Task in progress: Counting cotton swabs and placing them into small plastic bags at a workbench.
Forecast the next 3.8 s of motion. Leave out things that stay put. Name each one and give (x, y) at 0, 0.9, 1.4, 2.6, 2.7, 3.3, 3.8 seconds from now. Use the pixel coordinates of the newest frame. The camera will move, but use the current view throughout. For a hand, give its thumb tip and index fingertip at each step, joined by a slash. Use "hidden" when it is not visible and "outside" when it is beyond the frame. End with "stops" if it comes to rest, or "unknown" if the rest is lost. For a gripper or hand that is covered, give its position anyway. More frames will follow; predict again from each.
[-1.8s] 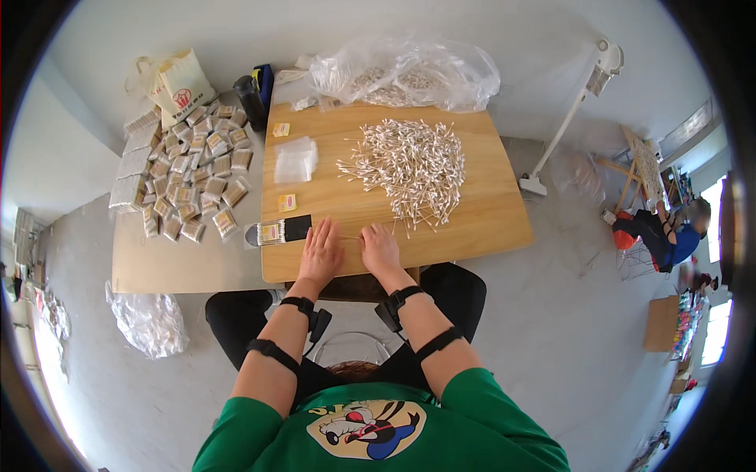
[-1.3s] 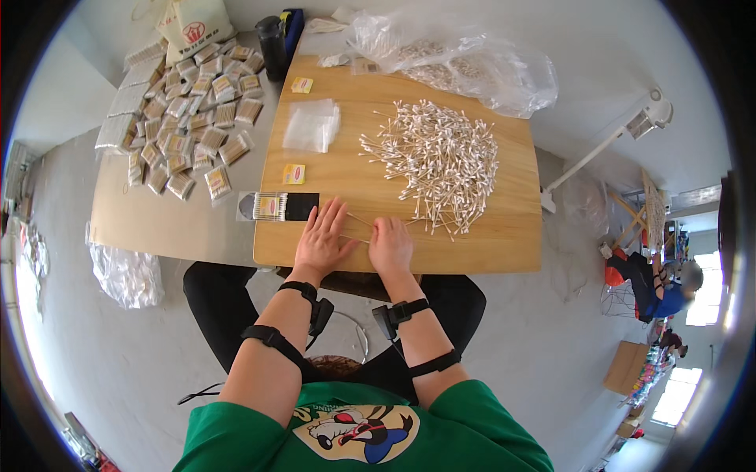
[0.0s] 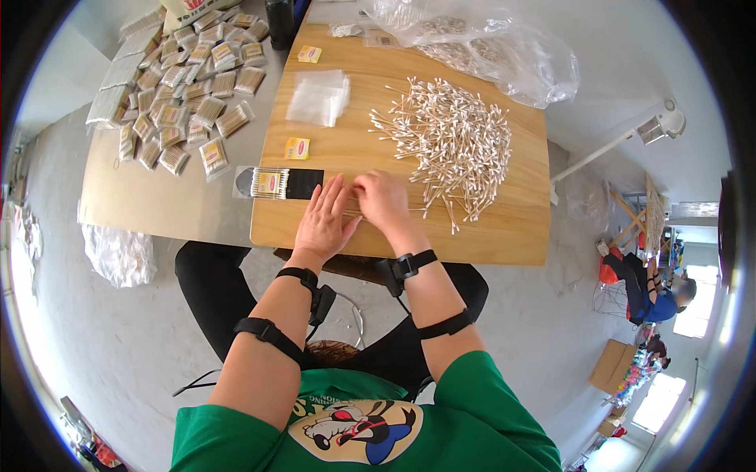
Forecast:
single cotton swab: hidden hidden hidden (369, 174) (369, 172) (370, 268) hidden
left hand: (357, 217)/(348, 185) (349, 213)/(345, 194) (349, 213)/(342, 200) (350, 212)/(344, 194) (350, 213)/(343, 193) (345, 215)/(344, 185) (347, 215)/(333, 176)
right hand: (360, 185)/(362, 184) (381, 193)/(385, 194) (416, 196)/(425, 199) (381, 176)/(385, 175) (382, 175)/(386, 174) (381, 261)/(386, 259) (371, 216)/(375, 207)

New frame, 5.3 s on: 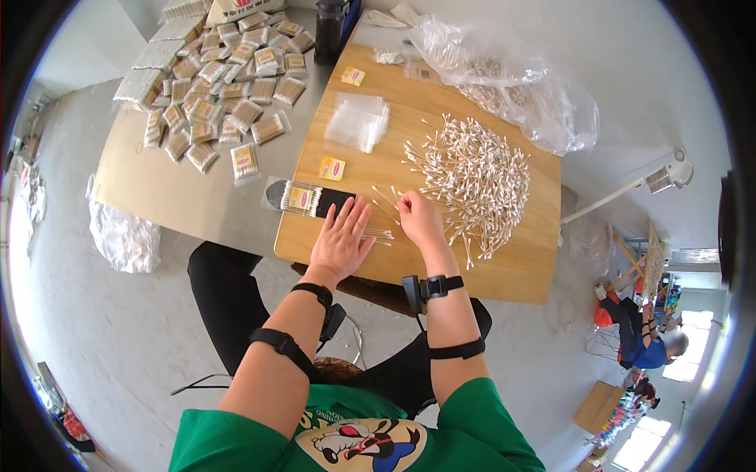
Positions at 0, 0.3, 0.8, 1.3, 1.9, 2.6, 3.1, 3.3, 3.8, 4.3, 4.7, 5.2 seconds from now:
right hand: (400, 204)/(403, 206) (402, 201)/(403, 201) (390, 208)/(389, 208) (396, 215)/(395, 212) (388, 213)/(389, 213) (404, 201)/(406, 202) (430, 204)/(432, 201) (442, 203)/(443, 200) (380, 206)/(380, 206) (419, 184)/(420, 185) (377, 196)/(376, 195) (398, 193)/(395, 191)

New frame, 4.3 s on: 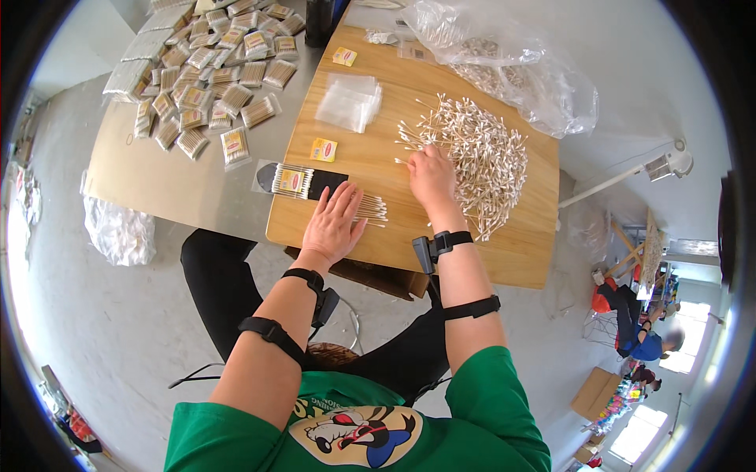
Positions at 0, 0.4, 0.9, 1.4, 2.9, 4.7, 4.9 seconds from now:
left hand: (362, 220)/(359, 189) (361, 218)/(357, 185) (359, 215)/(353, 183) (352, 178)/(351, 158) unknown
right hand: (413, 165)/(413, 166) (370, 177)/(369, 177) (391, 173)/(388, 172) (397, 188)/(389, 174) (391, 226)/(385, 222) (389, 217)/(386, 201) (389, 215)/(386, 200)

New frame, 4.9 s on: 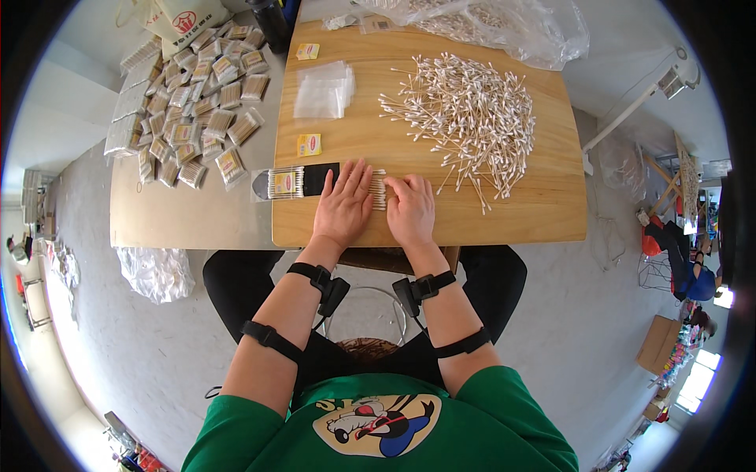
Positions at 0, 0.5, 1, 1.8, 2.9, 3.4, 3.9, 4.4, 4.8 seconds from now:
bunch of cotton swabs: (373, 190) (378, 195) (374, 197) (368, 189) (333, 181) (318, 184) (295, 179) (281, 181) (280, 180)
right hand: (396, 194)/(388, 179) (395, 176)/(387, 168) (381, 206)/(380, 175) (377, 201)/(383, 171) (349, 200)/(347, 164) (332, 200)/(330, 167) (333, 172)/(337, 148) (310, 170)/(312, 151) (306, 171)/(310, 151)

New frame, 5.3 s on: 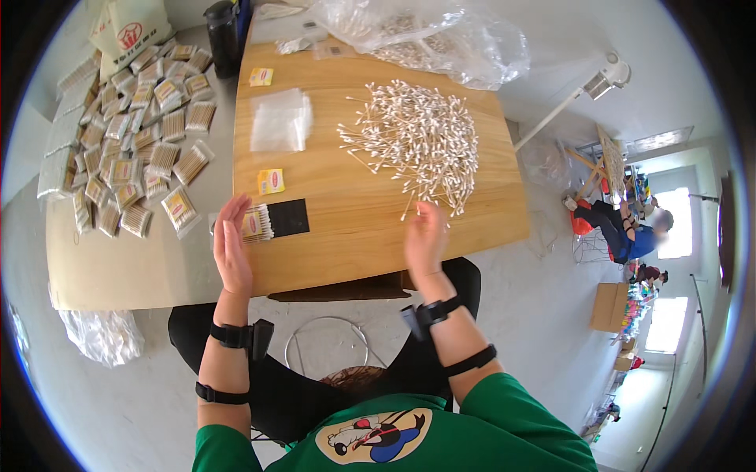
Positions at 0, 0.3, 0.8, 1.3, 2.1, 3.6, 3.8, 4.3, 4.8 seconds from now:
bunch of cotton swabs: hidden hidden (340, 216) (344, 228) (349, 227) (338, 219) (351, 223) stops
left hand: (228, 221)/(238, 196) (317, 233)/(310, 211) (321, 220)/(311, 197) (318, 213)/(314, 198) (339, 234)/(335, 209) (332, 227)/(327, 207) (336, 228)/(336, 209) (333, 230)/(333, 218) (339, 214)/(332, 208)
right hand: (414, 217)/(415, 205) (429, 218)/(429, 211) (356, 219)/(355, 218) (365, 232)/(364, 230) (384, 188)/(386, 187) (353, 204)/(355, 202) (390, 194)/(392, 191) (379, 203)/(382, 201) (369, 205)/(364, 203)

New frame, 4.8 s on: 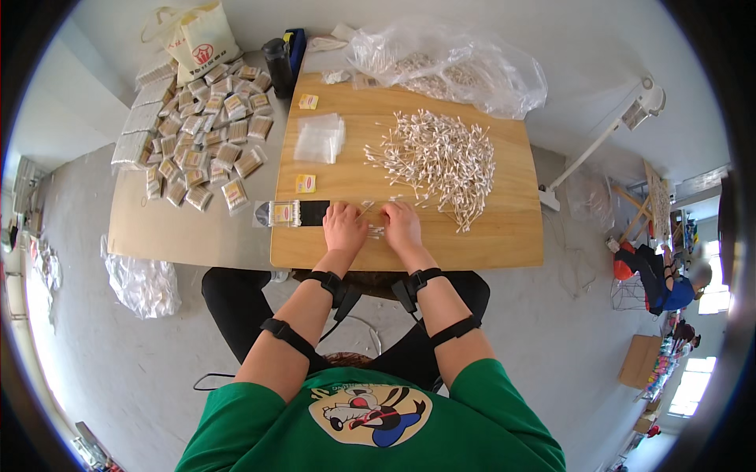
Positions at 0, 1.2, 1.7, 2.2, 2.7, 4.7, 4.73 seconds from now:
single cotton swab: hidden (378, 200) (374, 283) hidden hidden hidden hidden
left hand: (360, 218)/(356, 214) (336, 210)/(335, 207) (361, 208)/(360, 206) (361, 205)/(360, 204) (345, 208)/(346, 205) (341, 201)/(344, 190) (342, 201)/(344, 190)
right hand: (387, 215)/(383, 213) (391, 209)/(393, 209) (391, 280)/(391, 279) (413, 219)/(414, 215) (380, 199)/(380, 199) (390, 208)/(389, 204) (390, 208)/(390, 203)

